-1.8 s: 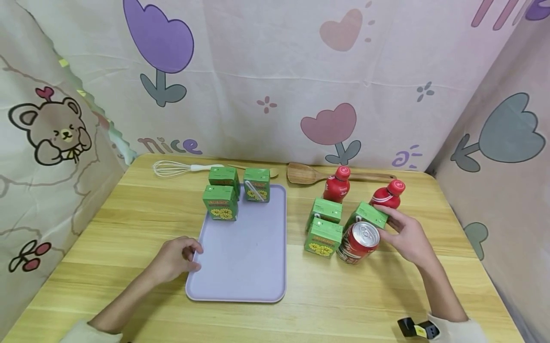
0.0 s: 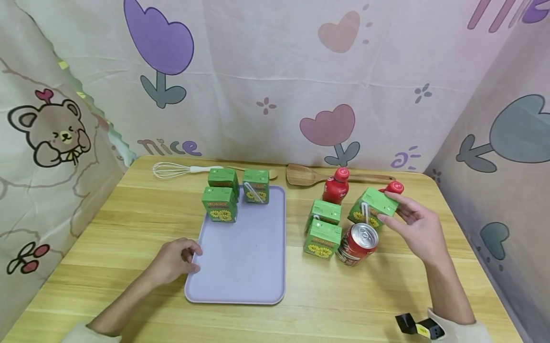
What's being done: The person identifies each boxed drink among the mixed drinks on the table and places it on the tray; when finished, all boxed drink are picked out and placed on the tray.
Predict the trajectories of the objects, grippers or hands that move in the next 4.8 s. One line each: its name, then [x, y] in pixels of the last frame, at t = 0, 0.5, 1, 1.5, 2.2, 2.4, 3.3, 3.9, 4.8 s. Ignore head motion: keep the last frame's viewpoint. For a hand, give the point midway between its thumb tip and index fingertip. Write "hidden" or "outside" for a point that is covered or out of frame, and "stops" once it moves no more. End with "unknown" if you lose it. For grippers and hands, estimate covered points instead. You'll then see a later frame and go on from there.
green drink carton: [372, 209] [372, 197] [350, 189] [313, 189] [270, 199] [263, 201] [251, 205] stops
right hand: [380, 206] [382, 191] [359, 183] [319, 183] [269, 190] [261, 193] [247, 199] [249, 197] [282, 200]

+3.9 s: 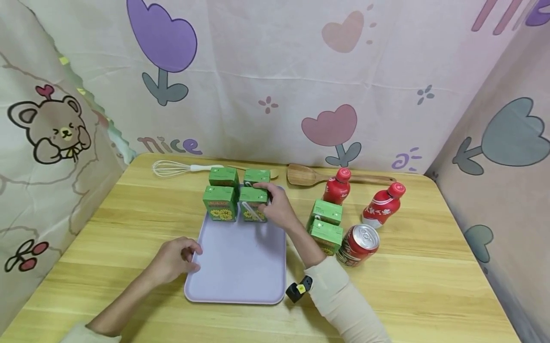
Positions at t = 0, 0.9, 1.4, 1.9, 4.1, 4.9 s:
green drink carton: [326, 213] [326, 213] [326, 213] [327, 213] [309, 199] [260, 219]
right hand: [250, 197] [284, 200] [315, 207] [322, 212] [305, 192] [253, 212]

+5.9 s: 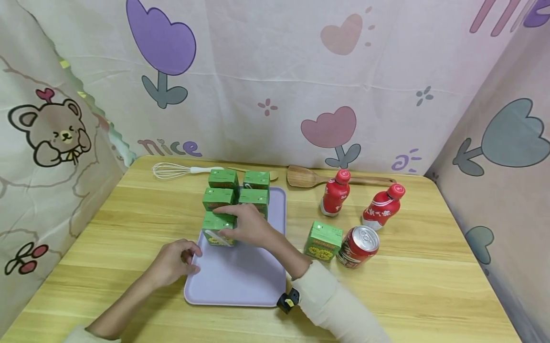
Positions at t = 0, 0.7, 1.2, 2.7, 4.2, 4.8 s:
green drink carton: [323, 241] [323, 241] [323, 241] [323, 242] [305, 237] [278, 235]
right hand: [208, 224] [200, 222] [219, 221] [315, 237] [295, 231] [268, 229]

